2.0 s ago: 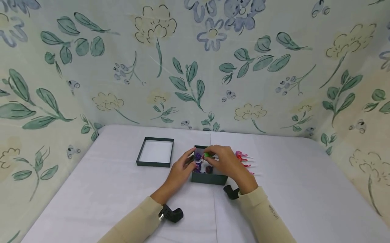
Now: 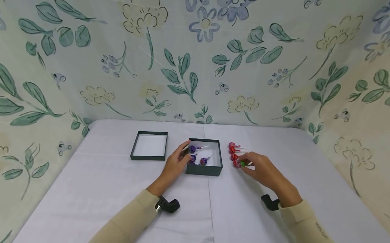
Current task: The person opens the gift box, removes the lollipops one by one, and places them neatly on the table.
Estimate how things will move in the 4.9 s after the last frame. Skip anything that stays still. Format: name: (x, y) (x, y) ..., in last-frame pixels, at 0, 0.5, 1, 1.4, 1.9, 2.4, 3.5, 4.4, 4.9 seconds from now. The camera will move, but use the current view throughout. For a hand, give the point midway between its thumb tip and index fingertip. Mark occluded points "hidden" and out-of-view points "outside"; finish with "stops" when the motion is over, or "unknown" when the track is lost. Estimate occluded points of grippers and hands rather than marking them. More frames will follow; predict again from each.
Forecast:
green lollipop: (242, 164) (241, 168) (239, 170) stops
right hand: (243, 167) (243, 170) (242, 171) (241, 171) (241, 171) (242, 168) (217, 153) (206, 155) (206, 161)

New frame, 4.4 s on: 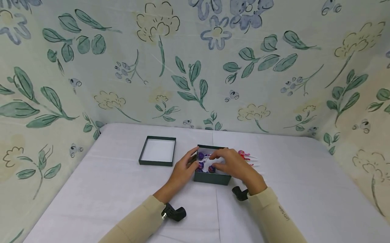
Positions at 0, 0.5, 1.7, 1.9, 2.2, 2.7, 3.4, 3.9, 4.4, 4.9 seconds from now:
purple lollipop: (211, 169) (212, 170) (211, 163) (212, 160) (218, 155) (234, 149) (254, 151) (258, 155) (255, 159) (255, 161)
right hand: (214, 163) (214, 170) (213, 165) (214, 162) (220, 157) (237, 151) (257, 151) (261, 156) stops

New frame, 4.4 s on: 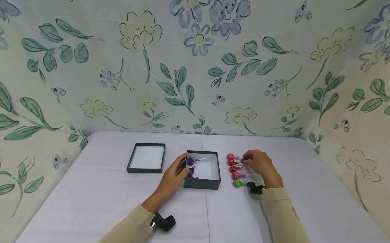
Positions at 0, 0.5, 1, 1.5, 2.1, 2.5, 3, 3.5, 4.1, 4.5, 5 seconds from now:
purple lollipop: (191, 171) (191, 171) (191, 171) (191, 171) (191, 171) (191, 171) (190, 172) (191, 170) (192, 164) (199, 159) (221, 153)
right hand: (247, 160) (247, 158) (239, 153) (217, 158) (197, 167) (191, 172) (191, 174) (193, 173) (193, 165) (201, 161) (223, 155)

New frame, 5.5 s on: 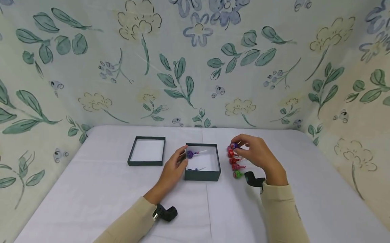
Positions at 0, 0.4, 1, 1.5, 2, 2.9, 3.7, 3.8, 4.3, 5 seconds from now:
purple lollipop: (233, 146) (240, 151) (243, 155) stops
right hand: (236, 147) (243, 151) (246, 156) (246, 157) (246, 158) (245, 157) (241, 152) (240, 151) (228, 151) (214, 156)

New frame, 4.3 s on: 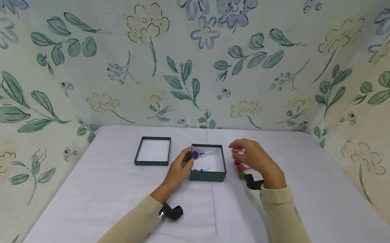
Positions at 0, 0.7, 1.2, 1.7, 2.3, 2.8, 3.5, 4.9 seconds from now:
purple lollipop: (195, 170) (195, 170) (195, 170) (195, 170) hidden hidden (195, 167) (196, 158)
right hand: (234, 152) (219, 157) (210, 162) (200, 168) (198, 170) (198, 171) (198, 169) (198, 159)

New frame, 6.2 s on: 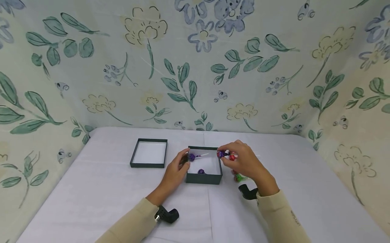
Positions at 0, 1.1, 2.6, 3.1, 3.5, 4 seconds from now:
purple lollipop: (221, 155) (245, 160) (247, 166) (247, 167) hidden hidden
right hand: (223, 155) (248, 161) (251, 168) (251, 167) (239, 164) (213, 162)

